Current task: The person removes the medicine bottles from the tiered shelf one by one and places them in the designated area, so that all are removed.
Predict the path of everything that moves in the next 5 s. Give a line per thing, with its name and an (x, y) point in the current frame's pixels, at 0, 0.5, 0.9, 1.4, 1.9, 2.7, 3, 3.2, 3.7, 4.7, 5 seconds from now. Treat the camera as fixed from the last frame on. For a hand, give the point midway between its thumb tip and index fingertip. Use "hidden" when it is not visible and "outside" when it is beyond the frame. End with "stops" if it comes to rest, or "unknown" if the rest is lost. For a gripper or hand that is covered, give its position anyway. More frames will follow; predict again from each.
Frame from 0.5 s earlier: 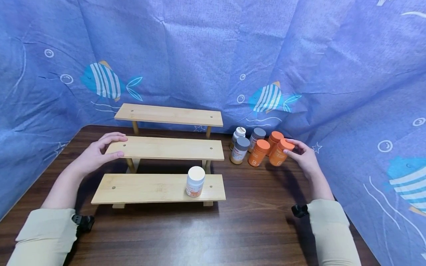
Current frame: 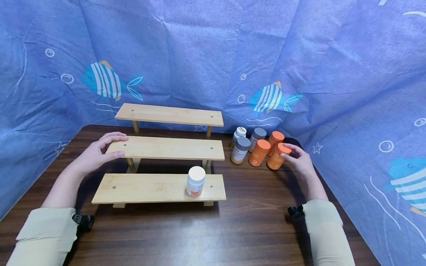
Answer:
right hand: (284, 149) (283, 150) (284, 149) (284, 143) (284, 137) (273, 131) (265, 132) (259, 135) (238, 143) (202, 169) (196, 174)

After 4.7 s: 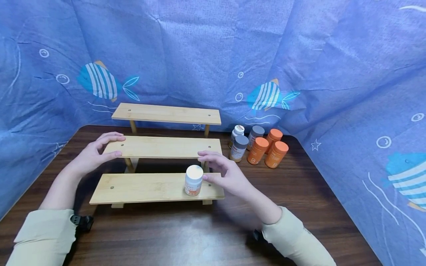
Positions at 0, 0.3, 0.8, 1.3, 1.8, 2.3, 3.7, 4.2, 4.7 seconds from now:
white bottle with orange label: (193, 180) (193, 180) (193, 181) (195, 181) (206, 172) (218, 167) (243, 167) stops
right hand: (200, 169) (194, 174) (191, 176) (194, 175) (206, 167) (220, 161) (246, 162) (247, 160) (243, 161)

